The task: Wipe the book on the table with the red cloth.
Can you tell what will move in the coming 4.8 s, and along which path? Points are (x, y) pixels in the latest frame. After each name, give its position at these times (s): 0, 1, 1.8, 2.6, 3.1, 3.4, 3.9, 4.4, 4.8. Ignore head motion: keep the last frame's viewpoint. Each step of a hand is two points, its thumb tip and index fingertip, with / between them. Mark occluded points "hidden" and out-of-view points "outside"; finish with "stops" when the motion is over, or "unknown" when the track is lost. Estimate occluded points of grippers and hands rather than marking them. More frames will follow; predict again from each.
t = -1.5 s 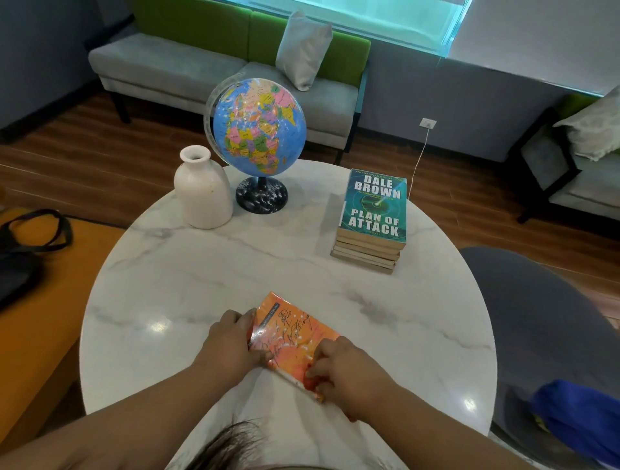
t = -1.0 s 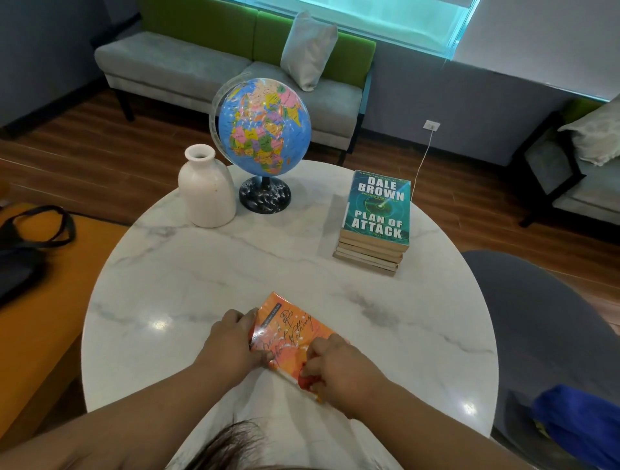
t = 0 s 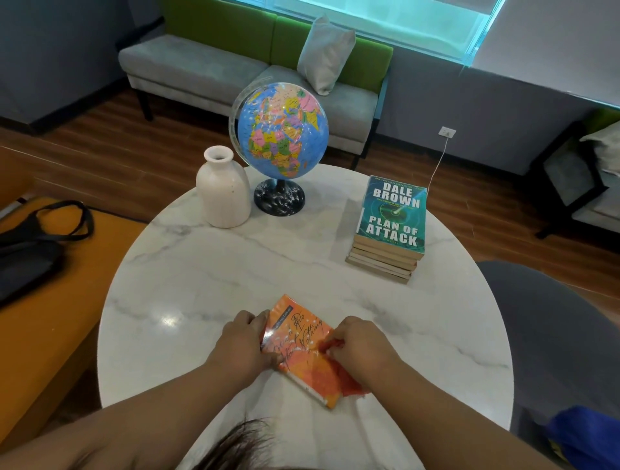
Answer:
red cloth: (329, 346) (327, 356) (338, 372) (323, 326) (322, 327) (309, 322) (301, 317) (308, 329) (318, 333)
right hand: (327, 346)/(316, 341) (328, 352)/(312, 347) (339, 372)/(323, 364) (324, 324)/(316, 320) (317, 329)/(306, 326) (307, 323)/(296, 322) (295, 316)/(287, 315) (305, 332)/(294, 330) (316, 333)/(304, 333)

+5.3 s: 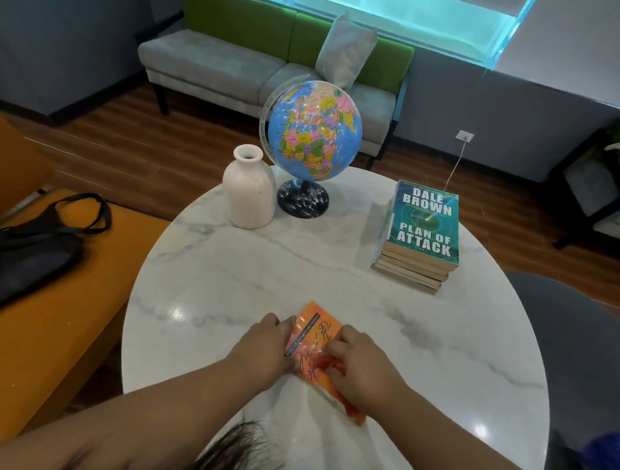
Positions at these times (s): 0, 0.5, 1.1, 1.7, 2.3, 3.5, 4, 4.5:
red cloth: (328, 363) (340, 363) (327, 366) (323, 367) (318, 361) (314, 352) (317, 345) (305, 362)
left hand: (302, 356)/(301, 311) (302, 354)/(301, 311) (301, 355)/(300, 309) (302, 356)/(300, 309) (300, 356)/(302, 317) (298, 353)/(302, 310) (297, 353)/(301, 311) (293, 344)/(306, 314)
right hand: (327, 361)/(315, 354) (337, 362)/(325, 356) (322, 363)/(310, 356) (317, 365)/(306, 360) (312, 356)/(302, 352) (311, 351)/(300, 346) (314, 346)/(302, 338) (299, 362)/(286, 355)

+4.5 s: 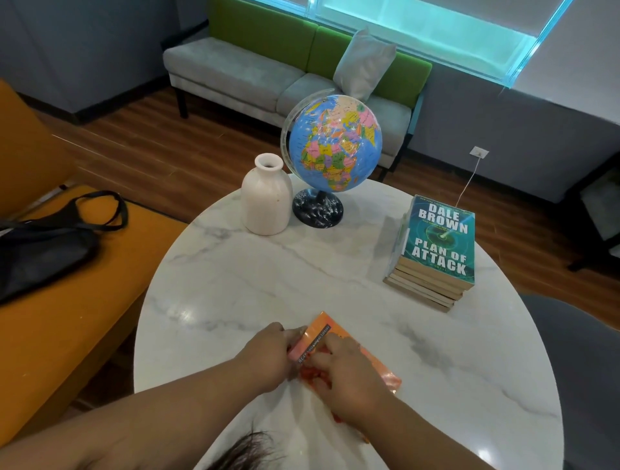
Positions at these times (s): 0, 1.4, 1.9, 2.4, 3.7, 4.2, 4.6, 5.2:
orange paperback book: (339, 366) (337, 373) (335, 370) (342, 368) (340, 367) (344, 366) (345, 367) (360, 349)
red cloth: (315, 374) (342, 346) (312, 355) (297, 356) (359, 423) (366, 410) (372, 402) (421, 417)
left hand: (303, 354)/(317, 325) (302, 362)/(302, 340) (289, 363)/(289, 355) (285, 357)/(288, 356) (304, 361)/(290, 349) (310, 377)/(293, 353) (306, 368)/(296, 356) (322, 340)/(322, 330)
right hand: (309, 373)/(296, 365) (341, 347)/(331, 338) (310, 353)/(302, 346) (294, 356)/(287, 351) (355, 434)/(342, 418) (358, 404)/(346, 393) (367, 406)/(353, 396) (414, 395)/(406, 390)

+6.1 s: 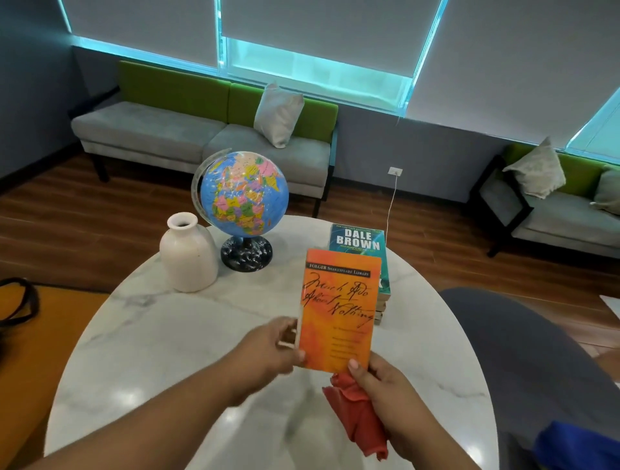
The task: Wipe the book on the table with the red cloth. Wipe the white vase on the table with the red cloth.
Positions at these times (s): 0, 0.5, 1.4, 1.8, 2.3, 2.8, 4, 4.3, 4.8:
orange paperback book: (338, 311) (360, 251) (356, 254) stops
red cloth: (356, 412) (381, 319) (374, 314) (374, 320) (335, 358) (340, 375) (331, 402) (343, 395) (307, 374)
white ceramic vase: (189, 255) (189, 255) (189, 255) (189, 255) (189, 255) (194, 263) (239, 338) (264, 356) (252, 366)
left hand: (314, 355)/(312, 327) (333, 279)/(333, 265) (330, 272)/(325, 263) (322, 282)/(316, 268) (224, 241)/(221, 225) (176, 240)/(183, 229) (225, 301)/(212, 288) (230, 328)/(219, 315) (208, 362)/(200, 347)
right hand: (348, 361)/(338, 356) (374, 280)/(372, 261) (369, 276)/(377, 264) (376, 281)/(391, 269) (328, 319)/(326, 317) (330, 337)/(326, 336) (319, 359)/(314, 363) (333, 356)/(330, 360) (302, 359)/(296, 343)

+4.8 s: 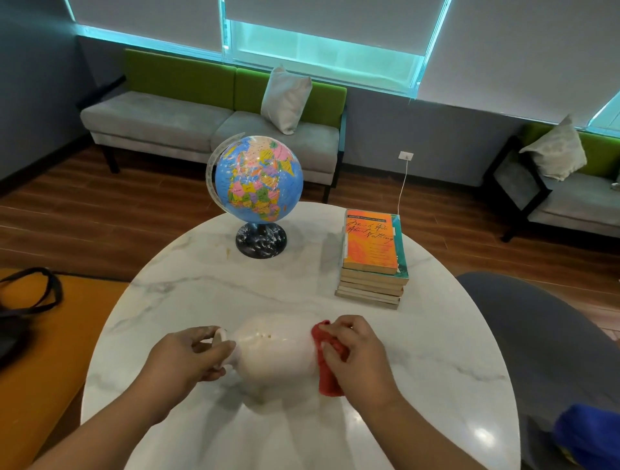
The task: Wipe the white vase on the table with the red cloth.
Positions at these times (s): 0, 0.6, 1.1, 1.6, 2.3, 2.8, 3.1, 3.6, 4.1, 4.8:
red cloth: (328, 358) (322, 364) (336, 359) (325, 360) (328, 352) (317, 352) (311, 343) (319, 327) (301, 341) (347, 353)
white ceramic vase: (272, 350) (271, 349) (279, 348) (277, 347) (281, 341) (280, 341) (282, 342) (291, 342) (285, 347) (286, 344)
left hand: (230, 346)/(222, 332) (237, 341)/(228, 335) (245, 346)/(236, 343) (254, 341)/(239, 326) (264, 345)/(253, 317) (271, 348)/(256, 335) (279, 346)/(259, 325) (280, 344)/(263, 317) (281, 342)/(266, 317) (259, 350)/(244, 318)
right hand: (323, 343)/(316, 327) (314, 343)/(311, 329) (329, 332)/(325, 322) (316, 335)/(309, 325) (319, 325)/(310, 315) (306, 329)/(295, 317) (301, 328)/(288, 317) (307, 311)/(295, 302) (283, 328)/(272, 314) (332, 330)/(320, 323)

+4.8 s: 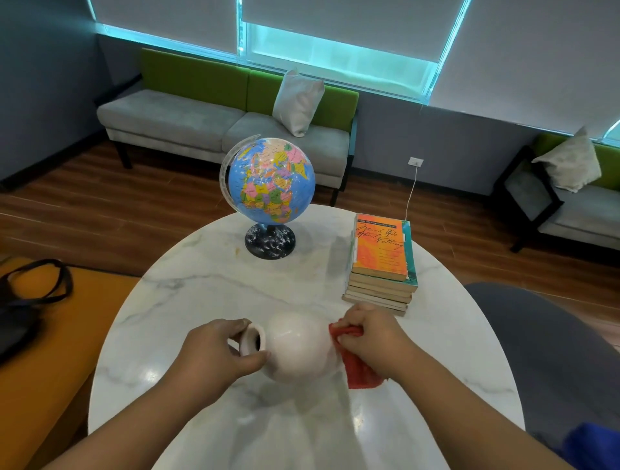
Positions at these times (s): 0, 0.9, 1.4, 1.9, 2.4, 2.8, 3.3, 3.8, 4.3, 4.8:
red cloth: (355, 359) (334, 353) (350, 362) (327, 366) (320, 365) (320, 355) (293, 354) (304, 368) (295, 357) (342, 354)
white ceramic vase: (294, 346) (282, 345) (284, 346) (280, 342) (278, 340) (282, 338) (276, 340) (273, 338) (270, 345) (291, 341)
left hand: (267, 351)/(253, 319) (256, 350)/(241, 319) (248, 353)/(236, 329) (250, 352)/(239, 352) (259, 346)/(248, 326) (266, 352)/(255, 319) (285, 347)/(272, 333) (287, 349)/(271, 328) (283, 360)/(269, 336) (270, 358)/(264, 331)
right hand: (340, 335)/(327, 327) (322, 332)/(309, 320) (340, 343)/(327, 331) (319, 347)/(311, 331) (312, 343)/(303, 324) (317, 335)/(307, 311) (286, 334)/(273, 310) (287, 340)/(272, 327) (279, 332)/(264, 320) (333, 330)/(318, 320)

